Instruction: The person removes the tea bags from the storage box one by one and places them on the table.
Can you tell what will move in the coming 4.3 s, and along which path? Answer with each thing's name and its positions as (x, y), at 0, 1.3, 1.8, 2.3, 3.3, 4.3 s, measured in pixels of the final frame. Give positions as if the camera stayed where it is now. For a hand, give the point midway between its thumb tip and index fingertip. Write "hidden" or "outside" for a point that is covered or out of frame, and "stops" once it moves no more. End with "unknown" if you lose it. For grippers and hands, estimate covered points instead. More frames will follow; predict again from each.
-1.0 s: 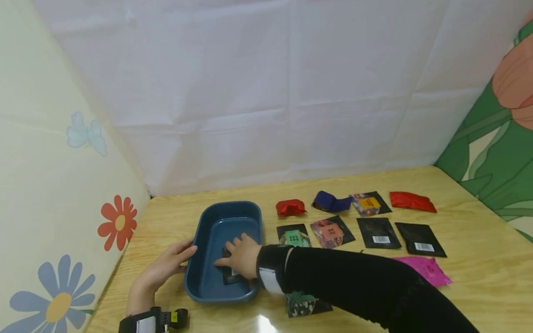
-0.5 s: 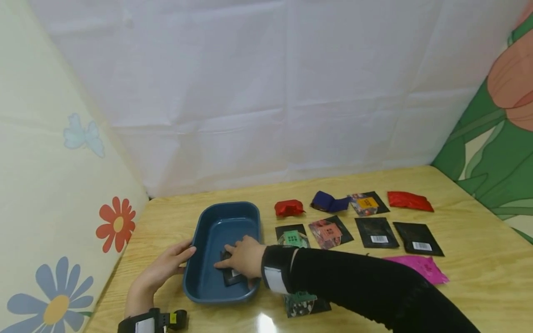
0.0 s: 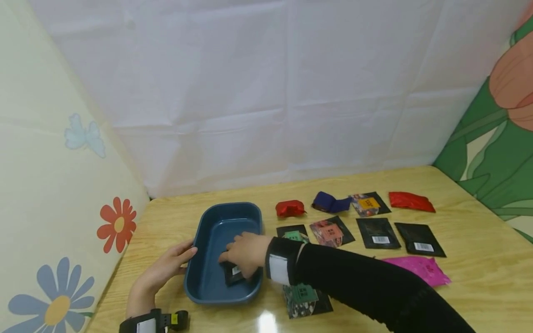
black tea bag with barcode: (234, 268) (246, 294) (286, 314) (312, 319) (388, 283) (438, 259)
right hand: (242, 270) (252, 302) (289, 326) outside (393, 290) (446, 261)

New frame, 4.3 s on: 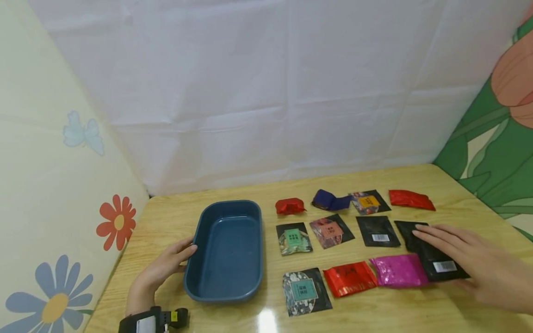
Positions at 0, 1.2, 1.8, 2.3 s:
black tea bag with barcode: (438, 258) (463, 267) (459, 272) (458, 273)
right hand: (445, 260) (470, 268) (467, 277) (467, 278)

